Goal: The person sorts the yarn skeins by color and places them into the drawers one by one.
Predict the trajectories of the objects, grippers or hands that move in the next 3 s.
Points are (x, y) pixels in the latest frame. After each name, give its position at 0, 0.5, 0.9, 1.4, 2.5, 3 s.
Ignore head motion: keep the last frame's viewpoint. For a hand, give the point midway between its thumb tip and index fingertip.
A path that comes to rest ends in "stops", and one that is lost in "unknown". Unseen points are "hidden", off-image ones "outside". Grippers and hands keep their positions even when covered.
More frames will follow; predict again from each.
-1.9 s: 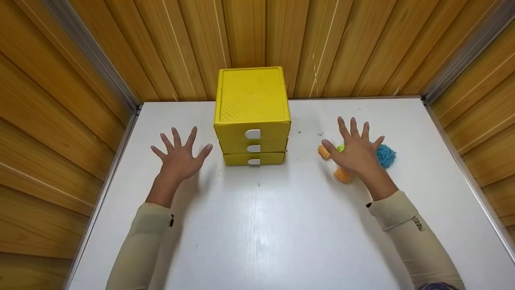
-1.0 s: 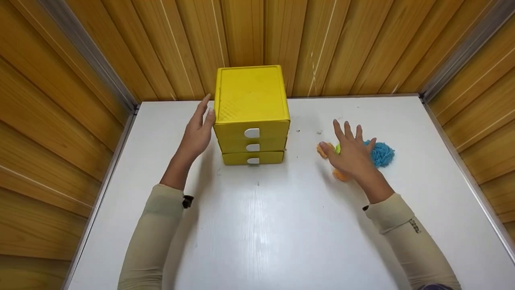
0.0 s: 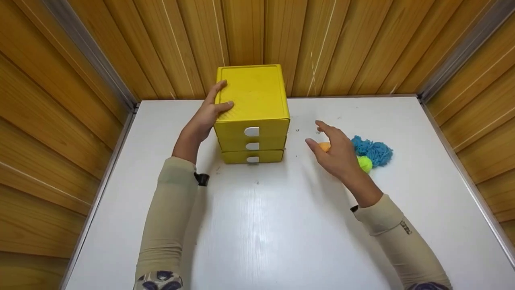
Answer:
right hand: (315, 133) (279, 133) (262, 133) (260, 133) (260, 138) (261, 148)

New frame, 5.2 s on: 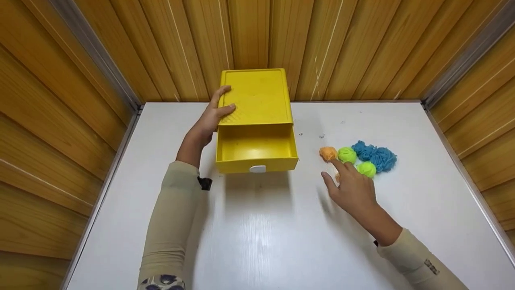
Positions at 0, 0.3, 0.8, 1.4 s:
right hand: (331, 170) (339, 173) (331, 163) (325, 157)

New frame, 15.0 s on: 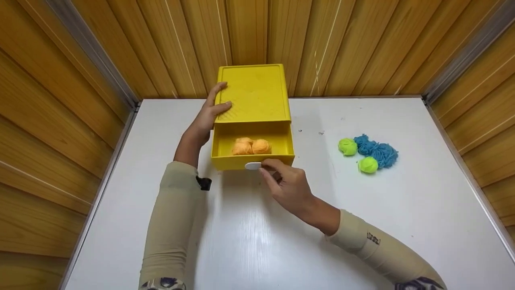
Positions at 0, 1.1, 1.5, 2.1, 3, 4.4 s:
yellow top drawer with white handle: (253, 147) (253, 147) (252, 143) (253, 137) (253, 131) (253, 132)
right hand: (265, 172) (263, 167) (262, 159) (262, 141) (262, 135) (274, 152)

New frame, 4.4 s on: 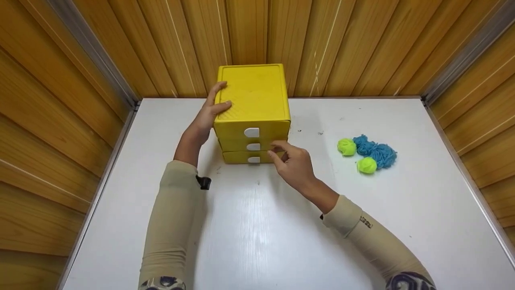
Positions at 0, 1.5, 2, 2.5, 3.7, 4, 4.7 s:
yellow middle drawer with white handle: (253, 146) (252, 146) (252, 147) (252, 152) (255, 165) stops
right hand: (273, 152) (261, 148) (261, 149) (261, 157) (268, 188) (267, 191) (271, 192)

